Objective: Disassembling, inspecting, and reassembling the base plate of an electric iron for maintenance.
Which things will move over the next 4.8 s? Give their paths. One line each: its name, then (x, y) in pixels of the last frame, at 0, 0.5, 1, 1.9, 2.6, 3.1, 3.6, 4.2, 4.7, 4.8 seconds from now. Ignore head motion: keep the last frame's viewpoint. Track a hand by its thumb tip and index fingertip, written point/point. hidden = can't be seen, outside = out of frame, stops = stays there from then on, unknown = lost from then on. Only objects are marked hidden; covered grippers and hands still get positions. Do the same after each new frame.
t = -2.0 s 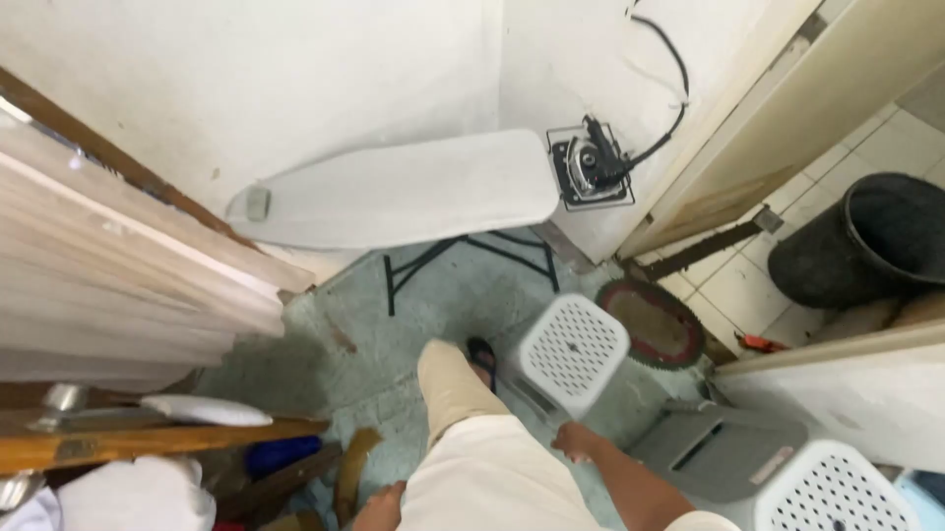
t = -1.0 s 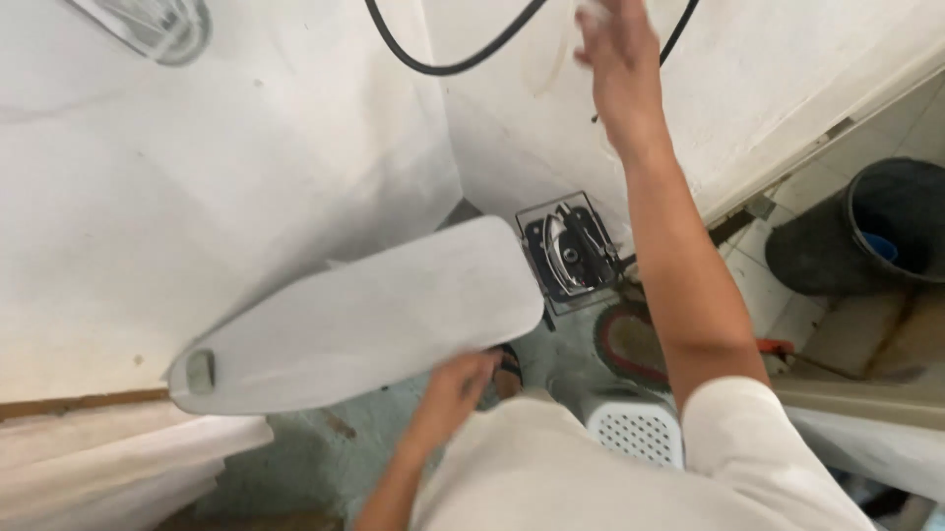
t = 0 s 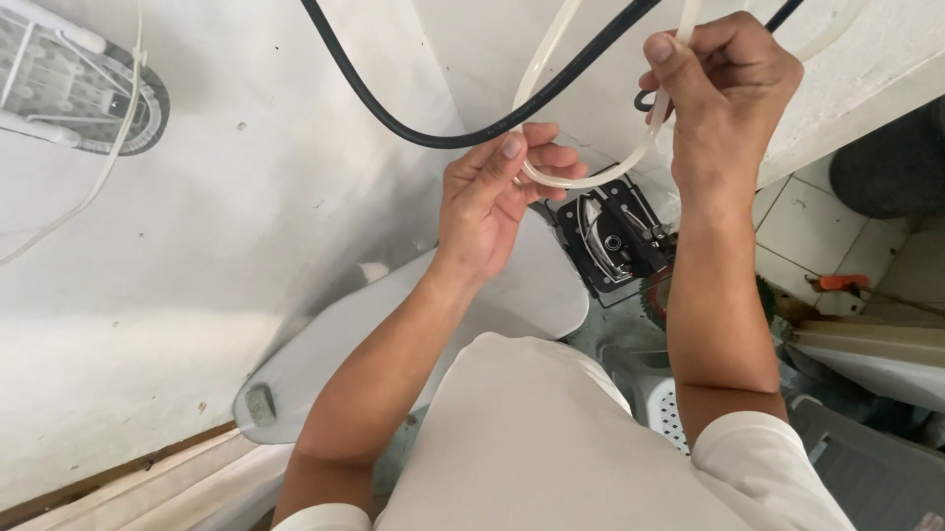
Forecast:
translucent white water tube: (591, 180) (594, 224) (585, 174) (526, 152) (664, 158) (654, 156) (662, 164) (704, 168) (724, 148) (732, 152)
left hand: (516, 141)/(554, 130) (552, 175)/(587, 165) (579, 180)/(590, 154) (509, 144)/(516, 134) (688, 201)/(678, 198) (697, 163)/(705, 161) (708, 142)/(717, 137) (775, 169)/(774, 159) (780, 108)/(769, 136) (804, 108)/(777, 136)
right hand: (658, 36)/(667, 55) (657, 55)/(635, 80) (645, 76)/(588, 94) (737, 0)/outside (716, 103)/(674, 115) (750, 171)/(687, 165) (712, 201)/(700, 191) (726, 199)/(719, 181) (725, 234)/(716, 223) (754, 219)/(747, 209)

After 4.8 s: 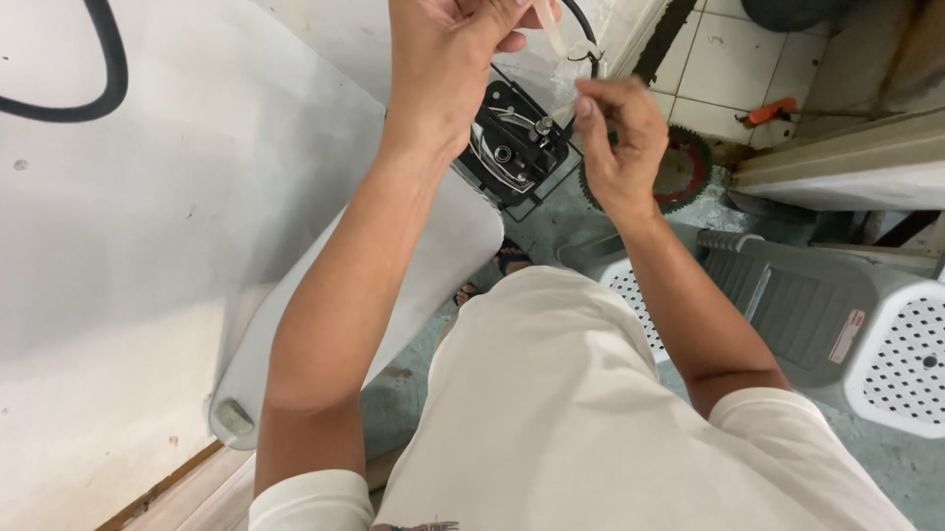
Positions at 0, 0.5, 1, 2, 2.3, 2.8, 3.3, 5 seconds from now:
translucent white water tube: (551, 30) (599, 46) (604, 33) outside outside outside stops
left hand: outside/(539, 8) outside/(592, 17) outside outside outside (452, 231)/(452, 226) (470, 358)/(475, 360) unknown
right hand: (585, 101)/(578, 92) (571, 65)/(567, 53) (579, 67)/(568, 53) (553, 96)/(548, 83) (549, 108)/(585, 47) (528, 261)/(535, 263) (524, 300)/(543, 278) outside

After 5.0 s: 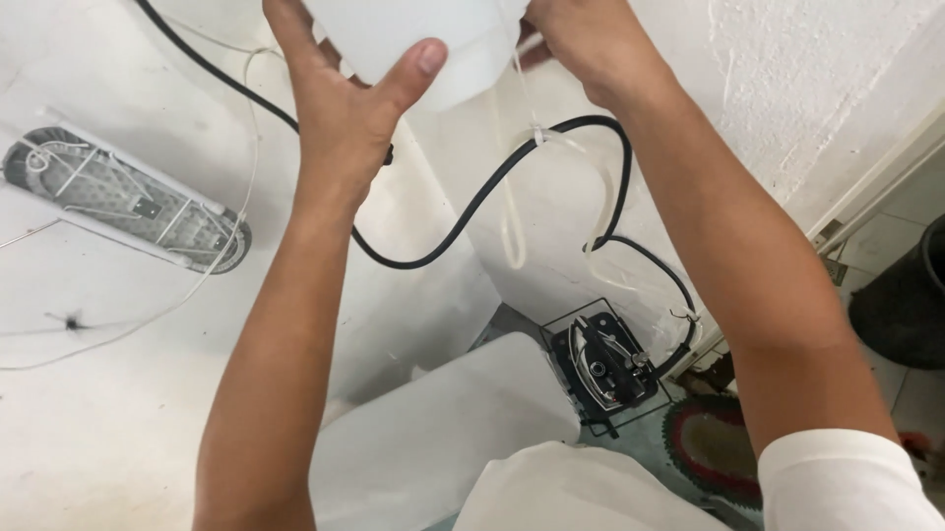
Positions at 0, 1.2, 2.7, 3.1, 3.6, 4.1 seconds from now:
white plastic water container: (421, 44) (400, 63) hidden hidden hidden hidden
left hand: (437, 39)/outside (375, 66)/outside (529, 494)/(525, 504) outside outside outside
right hand: (515, 5)/(492, 8) (515, 26)/(516, 44) (571, 484)/(583, 477) (582, 463)/(590, 465) (589, 333)/(599, 323) (582, 354)/(597, 360)

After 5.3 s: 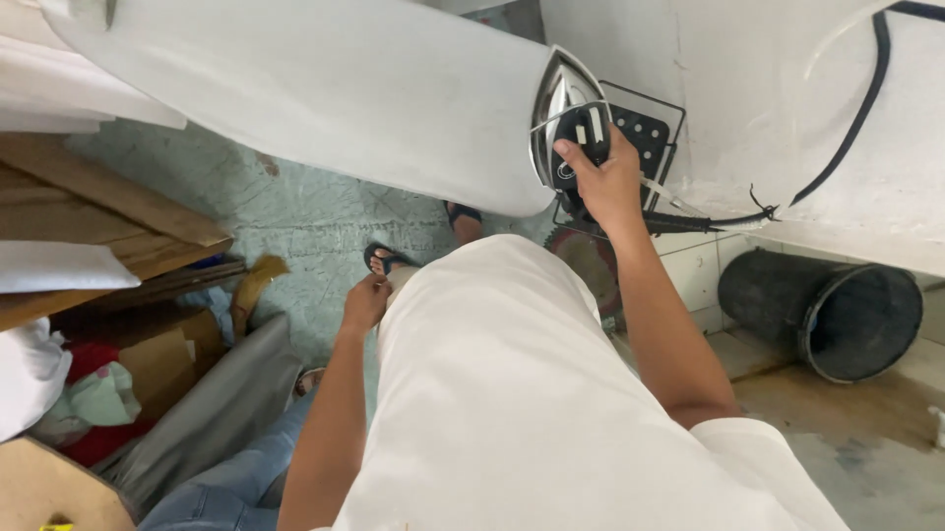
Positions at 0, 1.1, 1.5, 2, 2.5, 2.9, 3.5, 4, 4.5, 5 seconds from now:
black and chrome electric iron: (571, 133) (517, 141) (512, 139) (511, 138) (509, 136) (508, 142) (498, 139) (500, 143) stops
perforated iron base plate cover: (540, 136) (486, 143) (481, 142) (482, 142) (480, 140) (479, 140) (471, 134) (471, 137) (477, 140) (484, 140)
left hand: (390, 281)/(387, 277) (405, 290)/(403, 299) (415, 286)/(425, 281) (410, 270)/(414, 266) (399, 256)/(398, 244) (405, 260)/(413, 256) (419, 251)/(424, 246) (449, 167)/(464, 136) (467, 126)/(467, 71) (502, 132)/(489, 91)
right hand: (556, 137)/(576, 156) (501, 120)/(534, 86) (499, 116)/(528, 92) (498, 110)/(523, 90) (493, 114)/(507, 103) (494, 118)/(519, 93) (485, 178)/(530, 132) (481, 113)/(503, 132) (495, 98)/(505, 131) (499, 96)/(510, 132)

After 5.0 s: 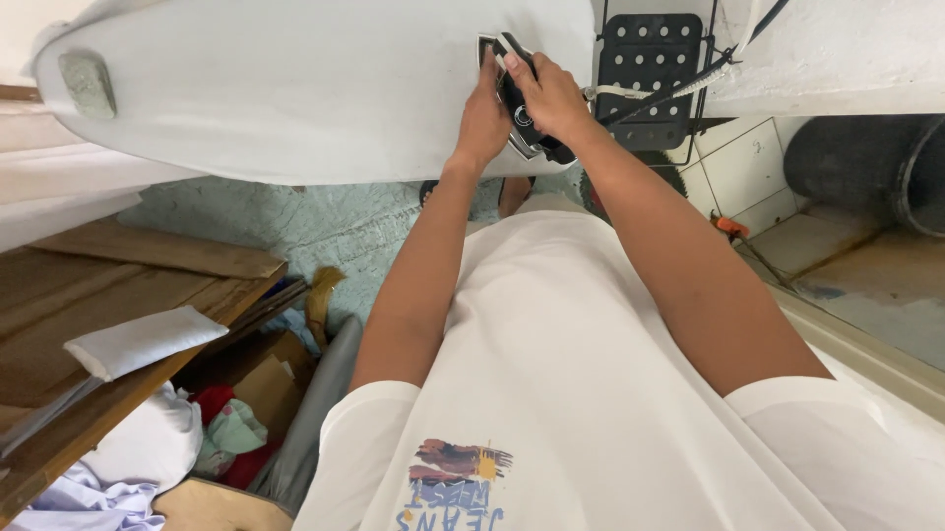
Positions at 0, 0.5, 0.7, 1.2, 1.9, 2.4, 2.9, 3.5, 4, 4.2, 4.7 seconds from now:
black and chrome electric iron: (521, 100) (523, 95) (522, 94) (529, 95) (526, 99) (509, 74) (491, 73) (479, 80) (522, 108) (511, 100) (563, 188)
perforated iron base plate cover: (499, 103) (496, 99) (500, 104) (499, 102) (506, 111) (505, 76) (494, 75) (470, 43) (392, 13) (381, 12) (363, 24)
left hand: (515, 86)/(489, 46) (489, 86)/(479, 40) (488, 107)/(489, 48) (481, 90)/(483, 41) (483, 41)/(499, 51) (497, 92)/(527, 112) (498, 97)/(499, 118) (455, 36)/(527, 45) (300, 12)/outside (270, 30)/outside (245, 82)/outside
right hand: (505, 54)/(525, 86) (507, 53)/(524, 84) (507, 52)/(524, 83) (507, 49)/(518, 81) (552, 44)/(549, 94) outside/(593, 46) outside/(584, 48) outside/(559, 79) (560, 50)/(559, 104) (546, 44)/(548, 92) (533, 4)/outside

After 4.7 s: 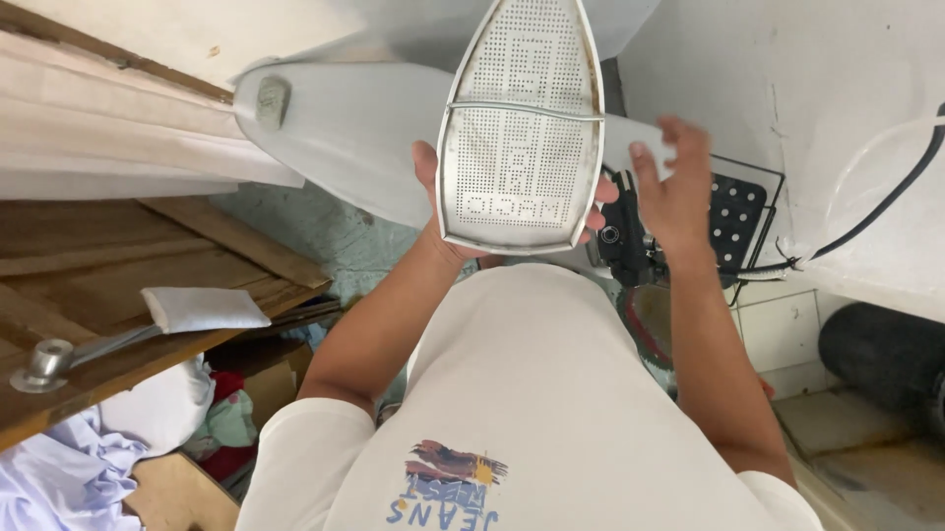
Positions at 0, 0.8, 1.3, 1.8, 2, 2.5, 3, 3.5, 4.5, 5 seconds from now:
perforated iron base plate cover: (521, 130) (611, 183) (627, 200) (624, 200) (635, 200) (644, 199) (644, 200) (655, 207) (652, 213) (606, 205)
left hand: (431, 144)/(583, 123) (517, 238)/(665, 181) (554, 290)/(659, 215) (568, 269)/(649, 211) (577, 269)/(657, 214) (584, 269)/(663, 203) (581, 273)/(664, 213) (593, 283)/(670, 223) (558, 274)/(681, 233) (526, 241)/(651, 220)
right hand: (637, 146)/(662, 122) (644, 241)/(670, 64) (707, 75)/(737, 79) (731, 73)/(733, 88) (760, 73)/(759, 94) (777, 72)/(778, 84) (777, 67)/(772, 75) (750, 110)/(762, 111) (813, 97)/(805, 101) (760, 136)/(748, 129)

